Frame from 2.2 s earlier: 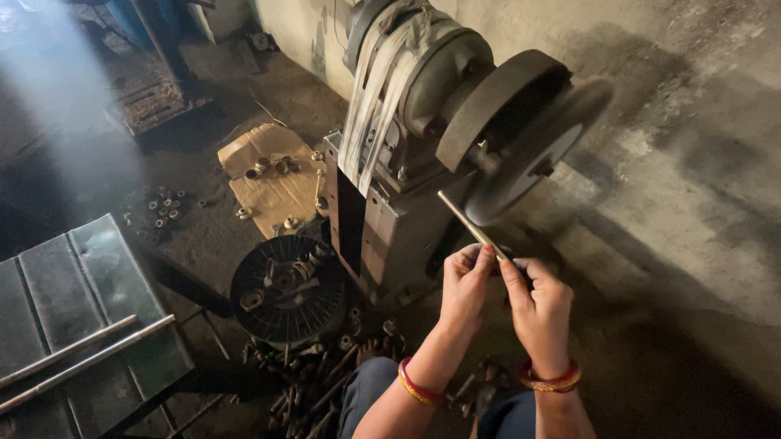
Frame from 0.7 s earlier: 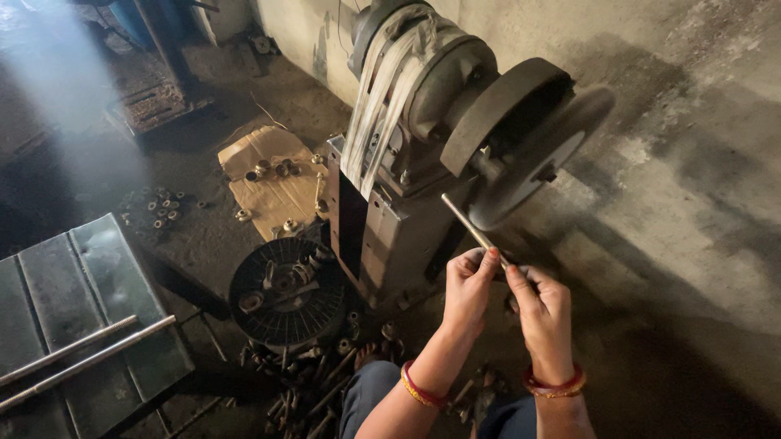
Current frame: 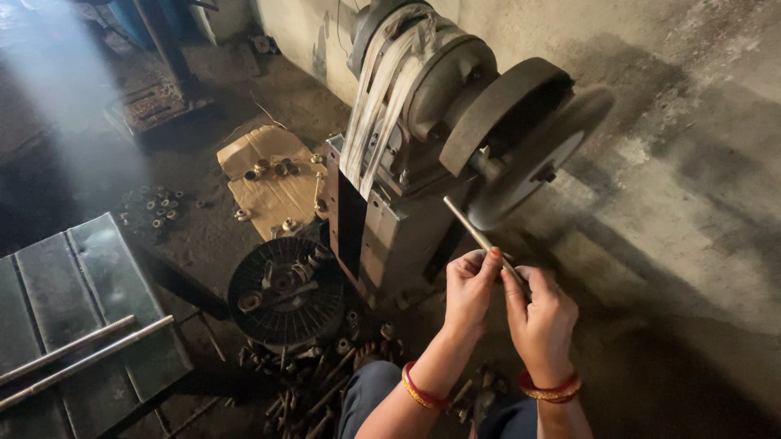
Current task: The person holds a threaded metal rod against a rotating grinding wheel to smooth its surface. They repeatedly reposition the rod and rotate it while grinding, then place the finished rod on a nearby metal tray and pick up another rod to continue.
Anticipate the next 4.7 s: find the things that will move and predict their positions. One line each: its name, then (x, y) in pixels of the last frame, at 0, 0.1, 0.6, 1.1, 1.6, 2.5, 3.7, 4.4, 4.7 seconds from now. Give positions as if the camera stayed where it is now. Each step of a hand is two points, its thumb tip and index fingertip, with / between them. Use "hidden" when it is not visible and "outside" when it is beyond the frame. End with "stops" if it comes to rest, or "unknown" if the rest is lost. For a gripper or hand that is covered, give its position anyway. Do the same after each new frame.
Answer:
threaded metal rod: (494, 252) (493, 252) (497, 256) (508, 269) (513, 274) (502, 264) (508, 272) (510, 265) (505, 265)
left hand: (496, 249)/(507, 265) (496, 249)/(507, 264) (506, 257)/(513, 269) (521, 273)/(524, 287) (519, 270)/(528, 286) (506, 262)/(512, 273) (520, 270)/(525, 284) (515, 261)/(522, 274) (515, 266)/(525, 276)
right hand: (506, 271)/(515, 271) (507, 270)/(514, 267) (518, 275)/(516, 273) (531, 297)/(534, 296) (528, 303)/(538, 296) (516, 283)/(522, 286) (529, 302)/(537, 295) (526, 287)/(536, 288) (532, 287)/(533, 290)

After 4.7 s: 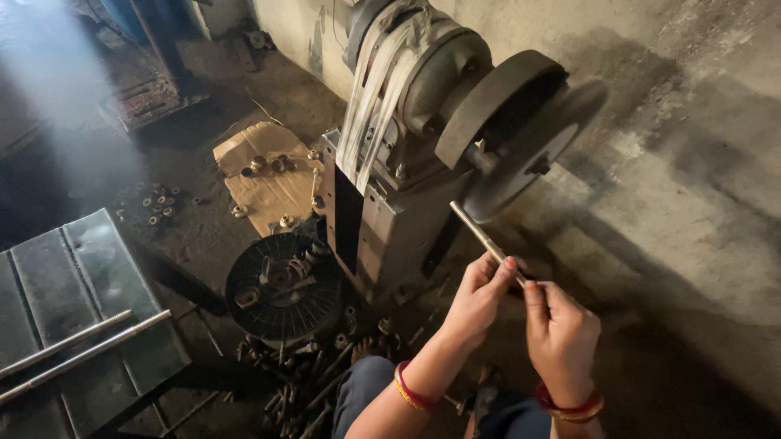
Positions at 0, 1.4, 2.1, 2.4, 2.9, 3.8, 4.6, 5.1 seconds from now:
threaded metal rod: (502, 259) (505, 262) (505, 305) (498, 279) (513, 259) (503, 263) stops
left hand: (512, 259)/(522, 270) (517, 264)/(513, 274) (453, 310)/(456, 297) (428, 322)/(407, 303) (497, 242)/(511, 245) (492, 244)/(498, 252) (499, 246)/(496, 256) (503, 246)/(503, 252)
right hand: (528, 280)/(529, 283) (530, 289)/(522, 295) (501, 304)/(513, 294) (526, 292)/(541, 286) (535, 277)/(548, 279) (525, 283)/(537, 280) (523, 285)/(532, 280) (524, 285)/(531, 282)

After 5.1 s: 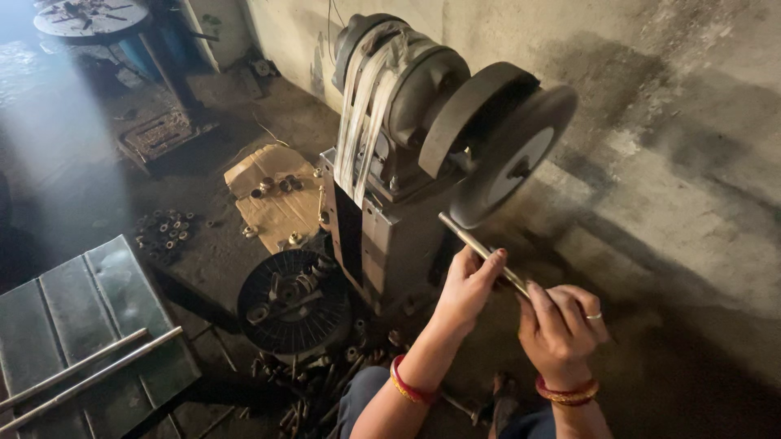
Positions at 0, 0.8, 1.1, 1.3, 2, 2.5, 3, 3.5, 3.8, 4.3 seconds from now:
threaded metal rod: (500, 267) (499, 268) (508, 274) (506, 271) (505, 272) (499, 265) (504, 268) (508, 272) (509, 270) (515, 277)
left hand: (503, 250)/(504, 256) (503, 251)/(503, 259) (515, 260)/(514, 268) (513, 257)/(513, 265) (510, 255)/(510, 264) (502, 247)/(507, 254) (510, 255)/(513, 265) (512, 256)/(515, 268) (513, 256)/(515, 267) (522, 262)/(519, 275)
right hand: (525, 287)/(531, 284) (525, 284)/(527, 284) (537, 293)/(538, 294) (536, 292)/(537, 296) (532, 291)/(530, 294) (533, 285)/(519, 286) (536, 292)/(536, 306) (540, 293)/(535, 303) (541, 293)/(540, 307) (545, 297)/(548, 316)

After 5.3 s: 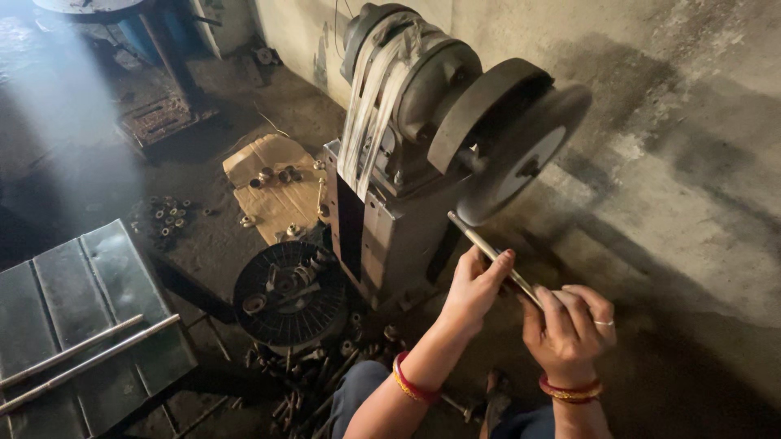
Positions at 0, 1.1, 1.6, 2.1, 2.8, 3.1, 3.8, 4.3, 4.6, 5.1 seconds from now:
threaded metal rod: (505, 267) (512, 275) (531, 236) (537, 219) (516, 268) (507, 261) (508, 263) (517, 268) (511, 264) (507, 260)
left hand: (510, 251)/(511, 253) (519, 264)/(516, 262) (545, 245)/(541, 243) (554, 225)/(548, 222) (526, 255)/(523, 253) (513, 246)/(510, 248) (517, 247)/(512, 252) (526, 254)/(524, 257) (521, 250)/(517, 253) (515, 245)/(508, 249)
right hand: (528, 288)/(538, 287) (536, 296)/(551, 303) (540, 242)/(547, 234) (523, 231)/(528, 221) (540, 287)/(551, 289) (527, 276)/(541, 280) (529, 278)/(545, 284) (540, 288)/(551, 291) (532, 282)/(546, 286) (525, 277)/(541, 281)

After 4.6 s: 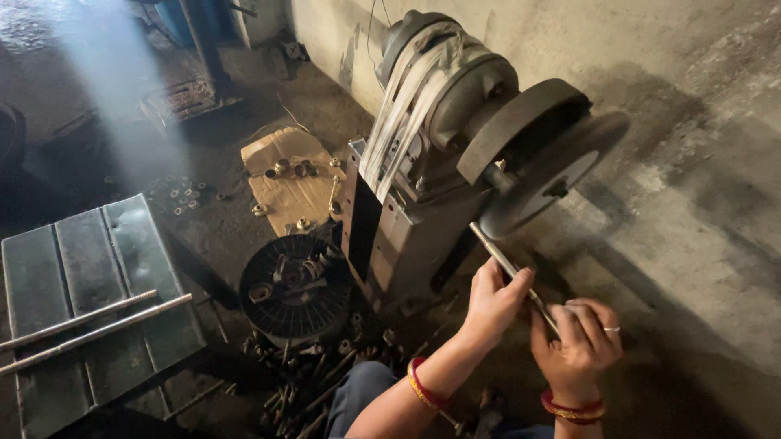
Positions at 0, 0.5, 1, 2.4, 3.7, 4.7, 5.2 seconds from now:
threaded metal rod: (520, 282) (516, 278) (532, 293) (523, 287) (520, 273) stops
left hand: (531, 269)/(527, 271) (525, 263)/(518, 267) (542, 283)/(534, 288) (534, 275)/(531, 275) (529, 262)/(520, 266) stops
right hand: (540, 303)/(553, 308) (533, 296)/(549, 303) (551, 313)/(563, 318) (538, 305)/(553, 314) (528, 296)/(545, 289) stops

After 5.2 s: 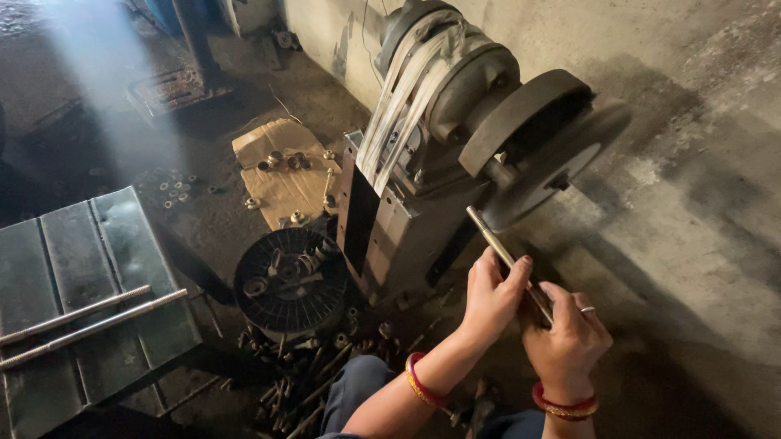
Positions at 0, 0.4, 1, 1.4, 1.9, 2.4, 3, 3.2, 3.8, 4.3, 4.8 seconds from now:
right hand: (526, 292)/(546, 287) (527, 290)/(546, 290) (534, 288)/(545, 290) (528, 292)/(547, 288) (540, 294)/(548, 292) (533, 291)/(546, 305) (537, 294)/(546, 289) (537, 293)/(547, 288) (528, 293)/(547, 288) (534, 293)/(548, 300) (538, 298)/(553, 312)

